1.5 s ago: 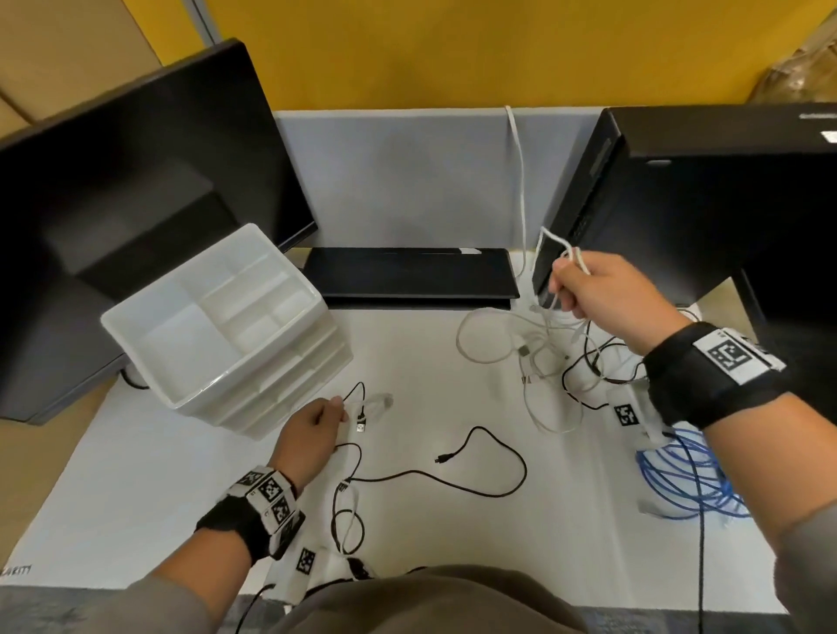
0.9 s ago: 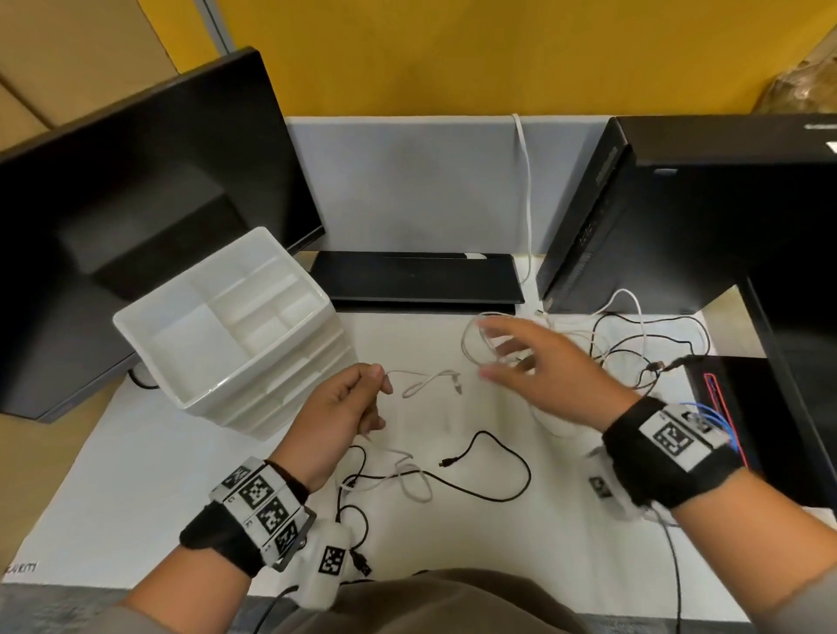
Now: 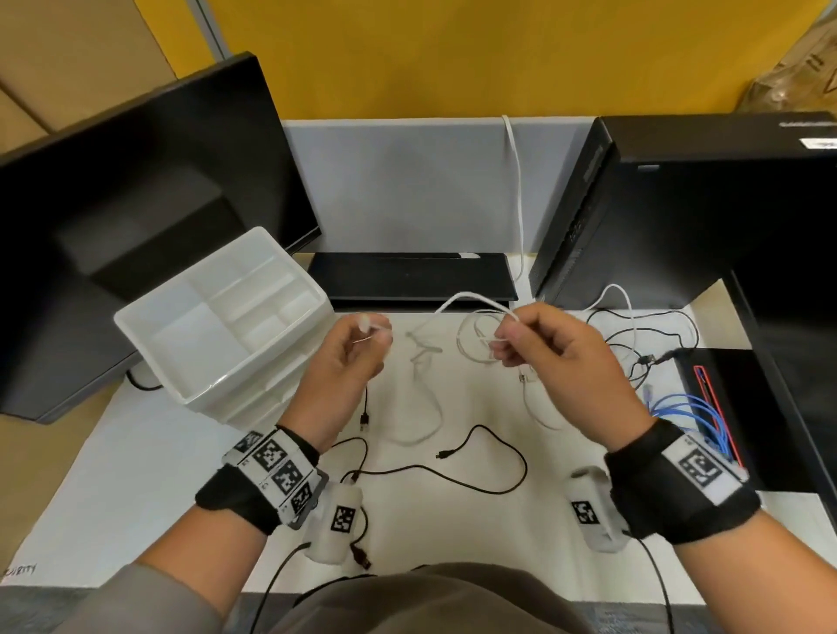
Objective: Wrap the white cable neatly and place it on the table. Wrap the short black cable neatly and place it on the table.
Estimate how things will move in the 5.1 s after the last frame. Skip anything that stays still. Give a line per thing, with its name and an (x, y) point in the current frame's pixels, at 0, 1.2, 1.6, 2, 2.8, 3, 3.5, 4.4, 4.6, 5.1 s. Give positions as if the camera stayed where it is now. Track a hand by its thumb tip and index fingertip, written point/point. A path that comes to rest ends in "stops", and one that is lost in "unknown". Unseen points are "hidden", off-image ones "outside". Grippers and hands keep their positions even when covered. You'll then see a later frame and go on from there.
short black cable: (362, 431) (362, 431) (362, 431) (337, 422) (412, 371) (409, 349) (480, 353) (429, 382) (419, 407) (449, 428)
long black cable: (464, 484) (442, 476) (455, 441) (496, 384) (534, 325) (551, 323) (551, 338) stops
white cable: (432, 327) (525, 290) stops
left hand: (389, 330)/(388, 323) (386, 480)/(390, 467) (432, 445)/(430, 446) (348, 468)/(338, 454) (411, 331)/(411, 345) (417, 322)/(417, 339) (479, 350)/(475, 360) (396, 345)/(401, 362) (388, 355)/(395, 365) (423, 361)/(432, 379)
right hand: (509, 329)/(500, 342) (480, 436)/(474, 433) (464, 464)/(460, 471) (505, 406)/(499, 421) (612, 289)/(600, 308) (601, 278)/(593, 300) (475, 359)/(471, 369) (535, 338)/(526, 344) (550, 378)/(558, 345) (572, 384)/(629, 332)

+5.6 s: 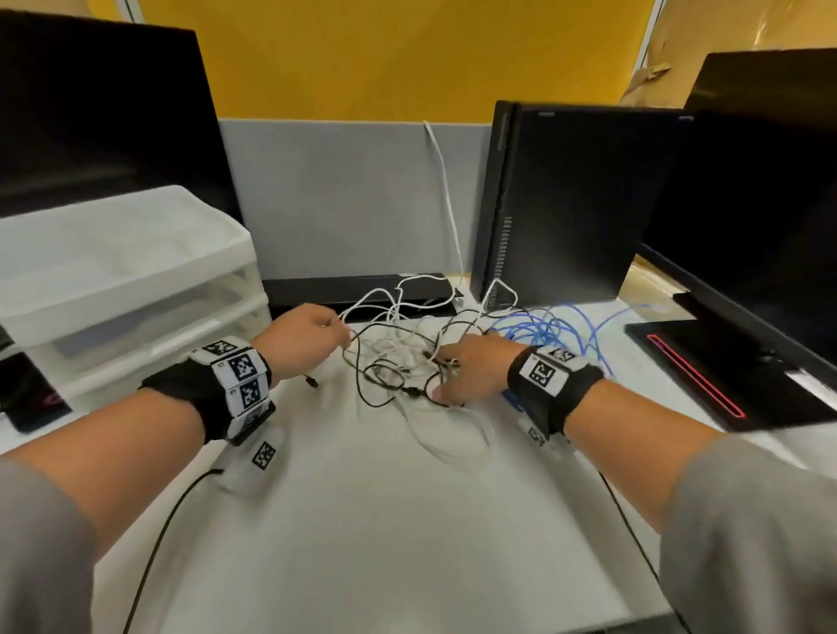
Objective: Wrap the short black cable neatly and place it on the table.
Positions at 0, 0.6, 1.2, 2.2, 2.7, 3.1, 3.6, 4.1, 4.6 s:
short black cable: (351, 342) (258, 331) (411, 262) (366, 225) (374, 207) (382, 211) (390, 225) (398, 232) (390, 225)
long black cable: (388, 374) (300, 400) hidden hidden hidden hidden hidden hidden hidden
tangled black cable: (421, 379) (358, 442) (365, 329) stops
thin off-white cable: (412, 386) (321, 473) (336, 477) hidden hidden hidden hidden hidden hidden
blue ethernet cable: (549, 333) (453, 365) (434, 388) stops
left hand: (347, 325)/(350, 346) (261, 273)/(270, 307) (397, 251)/(405, 280) (338, 182)/(364, 181) (355, 198)/(384, 193) (372, 204)/(392, 206) (376, 230)/(384, 228) (389, 224)/(386, 226) (377, 204)/(367, 213)
right hand: (434, 390)/(443, 363) (366, 454)/(354, 404) (415, 283)/(405, 297) (369, 227)/(382, 252) (381, 206)/(372, 202) (387, 210)/(387, 207) (396, 212)/(394, 212) (393, 208)/(393, 213) (396, 198)/(392, 207)

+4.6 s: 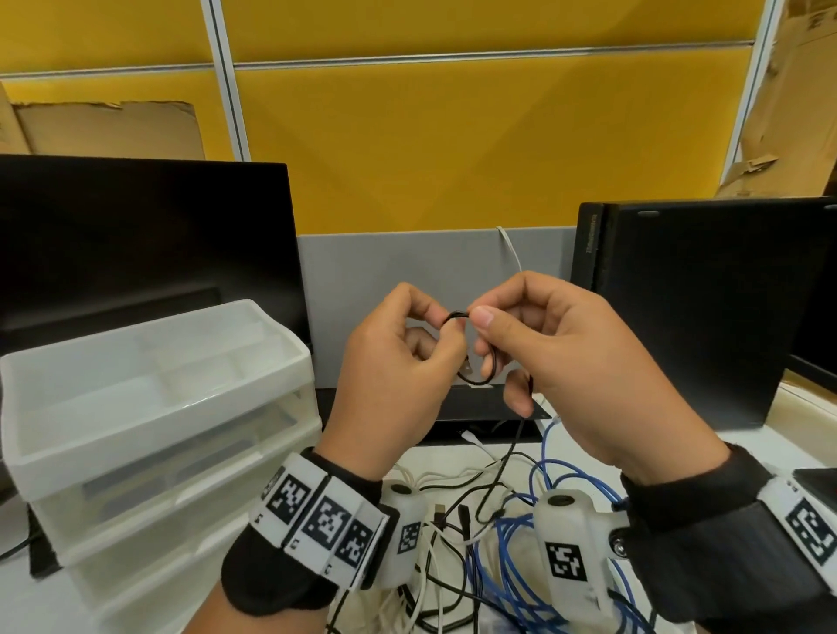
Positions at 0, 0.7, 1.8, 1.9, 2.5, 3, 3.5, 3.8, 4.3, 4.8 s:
short black cable: (473, 348) (471, 354) (471, 358) (462, 353) (469, 341) (467, 338) (436, 322) (461, 315) (443, 320) (432, 296)
left hand: (457, 322)/(444, 334) (461, 301)/(473, 332) (465, 348)/(488, 365) (454, 341)/(473, 360) (453, 326)/(471, 342) (443, 315)/(461, 331) (410, 297)/(431, 309) (434, 300)/(456, 307) (423, 291)/(436, 299) (396, 274)/(421, 286)
right hand: (483, 317)/(477, 328) (486, 310)/(478, 315) (483, 325)/(491, 329) (497, 318)/(484, 322) (513, 296)/(499, 294) (461, 350)/(461, 327) (494, 334)/(492, 336) (497, 301)/(494, 291) (469, 322)/(447, 339) (486, 324)/(481, 321)

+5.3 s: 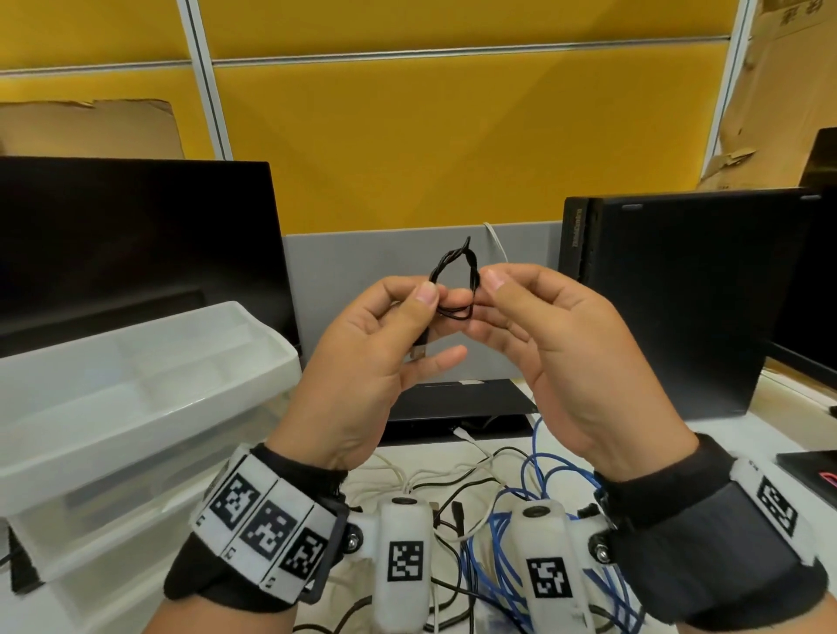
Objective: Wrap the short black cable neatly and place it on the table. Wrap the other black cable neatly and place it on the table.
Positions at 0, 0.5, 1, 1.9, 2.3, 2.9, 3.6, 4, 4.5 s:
short black cable: (452, 285) (452, 307) (473, 330) (464, 329) (446, 316) (450, 324) (459, 319) (528, 349) (693, 482)
left hand: (426, 296)/(446, 296) (417, 294)/(436, 303) (439, 314)/(461, 319) (454, 305)/(454, 324) (436, 300)/(425, 321) (441, 324)/(432, 350) (434, 305)/(449, 323) (458, 340)/(471, 368) (548, 468)/(532, 480)
right hand: (494, 282)/(482, 278) (473, 323)/(457, 324) (494, 345)/(479, 355) (485, 347)/(470, 354) (477, 329)/(470, 295) (481, 328)/(473, 309) (487, 333)/(473, 336) (551, 352)/(542, 358) (720, 483)/(719, 494)

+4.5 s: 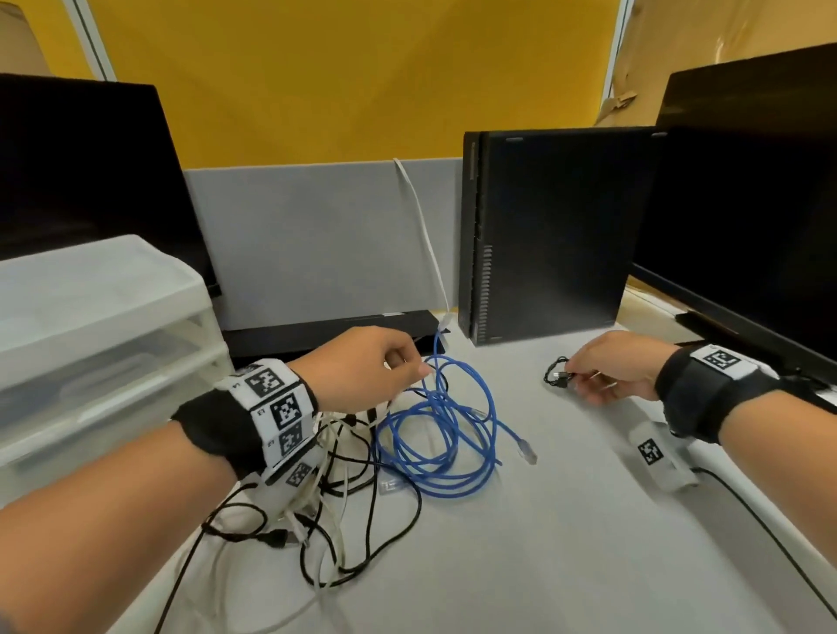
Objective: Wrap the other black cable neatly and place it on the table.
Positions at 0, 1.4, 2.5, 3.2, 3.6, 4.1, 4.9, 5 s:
long black cable: hidden (313, 292) (306, 271) (341, 264) (337, 255) (344, 248) (328, 260) (322, 254)
left hand: (432, 362)/(421, 374) (273, 337)/(295, 375) (273, 204)/(302, 218) (317, 247)/(331, 251) (314, 225)/(305, 239) (308, 232)/(332, 230) (303, 219)/(324, 242) (296, 211)/(319, 233)
right hand: (577, 371)/(578, 381) (379, 247)/(386, 264) (309, 294)/(319, 321) (341, 220)/(344, 231) (333, 227)/(330, 219) (351, 220)/(339, 220) (342, 221)/(332, 218) (340, 218)/(334, 221)

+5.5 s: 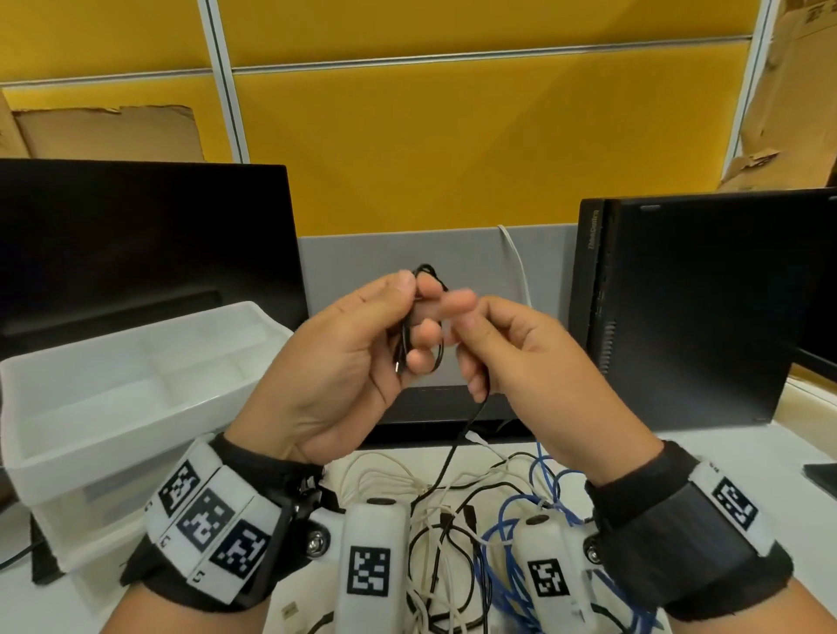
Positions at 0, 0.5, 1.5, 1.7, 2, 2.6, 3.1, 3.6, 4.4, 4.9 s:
long black cable: (426, 324) (416, 339) (437, 354) (451, 360) (437, 341) (427, 306) (462, 331) (440, 325) (454, 320) (402, 301)
left hand: (411, 278)/(439, 293) (389, 290)/(406, 319) (415, 298)/(418, 321) (440, 320)/(434, 353) (450, 330)/(435, 356) (430, 300)/(435, 326) (468, 352)/(468, 378) (418, 291)/(428, 319) (432, 292)/(458, 313) (378, 270)/(407, 284)
right hand: (459, 321)/(449, 353) (447, 342)/(438, 370) (447, 357)/(442, 329) (459, 335)/(462, 326) (463, 315)/(471, 309) (490, 294)/(483, 276) (537, 262)/(520, 228) (481, 318)/(470, 324) (484, 293)/(453, 311) (481, 343)/(478, 344)

